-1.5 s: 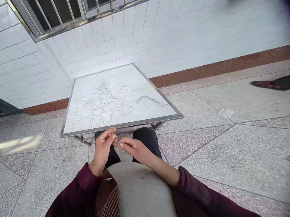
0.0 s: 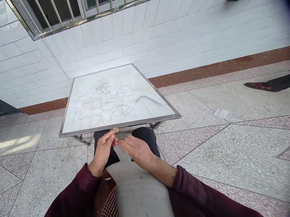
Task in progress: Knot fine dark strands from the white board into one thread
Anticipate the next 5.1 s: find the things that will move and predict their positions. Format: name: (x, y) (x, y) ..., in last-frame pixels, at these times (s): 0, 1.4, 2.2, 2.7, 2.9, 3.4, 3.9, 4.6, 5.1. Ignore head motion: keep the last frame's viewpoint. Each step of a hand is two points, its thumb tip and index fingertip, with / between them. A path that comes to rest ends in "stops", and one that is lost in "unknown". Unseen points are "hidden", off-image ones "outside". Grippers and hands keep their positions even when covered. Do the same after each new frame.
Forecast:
thin dark strand: (117, 140) (119, 139) (122, 139) (124, 137) (124, 137) (128, 139) (126, 136) (126, 139) (124, 139)
left hand: (115, 134)/(118, 129) (114, 134)/(117, 130) (123, 140)/(122, 132) (125, 140)/(124, 132) (125, 140)/(123, 132) (127, 143)/(127, 135) (126, 140)/(123, 131) (122, 139)/(115, 126) (120, 140)/(116, 128)
right hand: (122, 143)/(121, 148) (124, 134)/(124, 127) (128, 133)/(127, 132) (130, 132)/(127, 131) (131, 131)/(127, 132) (134, 135)/(133, 135) (133, 132)/(134, 133) (134, 133)/(133, 131) (126, 134)/(126, 132)

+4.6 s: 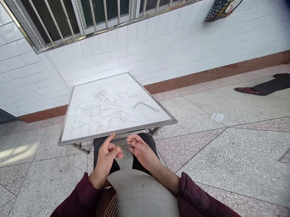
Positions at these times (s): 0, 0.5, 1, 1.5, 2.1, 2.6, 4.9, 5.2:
thin dark strand: (125, 146) (123, 146) (121, 139) (122, 139) (121, 140) (128, 135) (130, 119) (130, 119)
left hand: (120, 146)/(113, 133) (119, 147)/(114, 135) (110, 140)/(110, 133) (111, 140)/(112, 135) (105, 137)/(109, 135) (113, 143)/(117, 141) unknown
right hand: (132, 140)/(131, 138) (125, 141)/(125, 139) (128, 139)/(125, 134) (129, 139)/(127, 134) (129, 142)/(127, 140) (131, 130)/(133, 129) (142, 109)/(140, 111) (143, 108)/(141, 110)

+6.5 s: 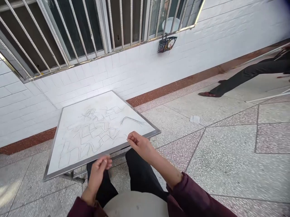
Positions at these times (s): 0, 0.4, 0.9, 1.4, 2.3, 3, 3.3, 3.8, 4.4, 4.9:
thin dark strand: (127, 142) (116, 161) (115, 174) (122, 158) (117, 167) (115, 163) (113, 160) (110, 159) (108, 166) (105, 168)
left hand: (106, 160)/(110, 158) (106, 165)/(107, 156) (110, 178)/(113, 166) (91, 170)/(93, 160) (113, 166)/(114, 157) (113, 162)/(111, 150) (112, 159)/(110, 149) (110, 158)/(108, 150) (108, 160)/(106, 152) (99, 158)/(97, 150)
right hand: (129, 139)/(130, 141) (122, 159)/(121, 161) (119, 172)/(117, 175) (129, 157)/(128, 161) (122, 168)/(121, 171) (117, 164)/(118, 169) (116, 161)/(115, 166) (113, 161)/(110, 162) (111, 167)/(109, 171) (111, 175)/(110, 177)

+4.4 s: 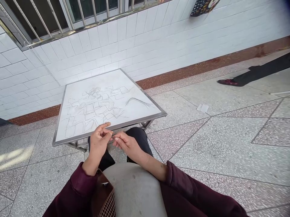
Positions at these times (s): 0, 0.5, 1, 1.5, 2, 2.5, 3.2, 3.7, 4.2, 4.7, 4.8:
thin dark strand: (112, 137) (109, 138) (109, 140) (111, 144) (113, 143) (112, 142) (119, 135) (120, 135) (119, 137) (128, 124) (127, 117)
left hand: (113, 132)/(111, 125) (105, 130)/(102, 123) (104, 129)/(101, 124) (108, 134)/(108, 129) (111, 137)/(111, 130) (107, 132)/(105, 127) (104, 129)/(104, 125) (108, 135)/(105, 129) (106, 136)/(104, 130) (110, 141)/(111, 138) (110, 146)/(112, 145)
right hand: (115, 138)/(113, 141) (115, 144)/(113, 146) (113, 147)/(113, 151) (118, 150)/(115, 156) (119, 150)/(117, 152) (117, 144)/(116, 144) (120, 139)/(121, 140) (121, 140)/(121, 139) (121, 142)/(122, 143) (127, 125)/(129, 126) (125, 117)/(128, 118)

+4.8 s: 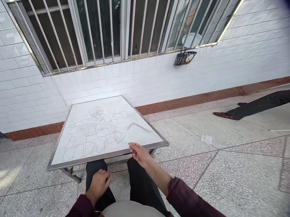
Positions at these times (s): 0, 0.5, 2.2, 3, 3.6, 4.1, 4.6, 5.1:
thin dark strand: (129, 143) (121, 130) hidden hidden hidden hidden hidden hidden
thin dark strand: hidden hidden hidden hidden hidden (140, 140) (132, 169) (129, 166)
left hand: (110, 177)/(112, 176) (108, 179)/(110, 180) (109, 177)/(112, 178) (108, 178)/(111, 179) (108, 178)/(111, 179) (112, 169)/(115, 167) (120, 164)/(119, 157) (117, 166)/(117, 158)
right hand: (128, 143)/(131, 145) (121, 127)/(121, 128) (138, 129)/(139, 127) (144, 134)/(141, 132) (140, 132)/(140, 132) (141, 139)/(140, 142) (127, 160)/(126, 163) (124, 161)/(124, 163)

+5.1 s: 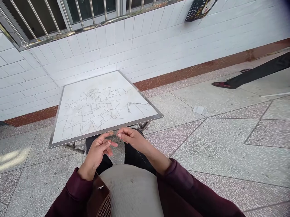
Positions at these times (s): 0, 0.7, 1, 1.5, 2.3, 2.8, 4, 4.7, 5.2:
thin dark strand: (122, 139) (120, 137) (118, 138) (116, 141) (114, 142) (114, 141) (111, 140) (109, 140) (112, 142)
left hand: (111, 140)/(112, 133) (110, 137)/(110, 131) (113, 138)/(113, 131) (115, 140)/(114, 132) (114, 141)/(115, 134) (113, 141)/(113, 131) (111, 137)/(107, 128) (110, 138)/(107, 128) (110, 141)/(110, 131)
right hand: (118, 134)/(118, 137) (118, 135)/(120, 137) (118, 138)/(115, 137) (118, 139)/(115, 140) (117, 142)/(115, 144) (117, 140)/(117, 144) (115, 139)/(113, 139) (114, 139)/(109, 140) (115, 143)/(113, 143)

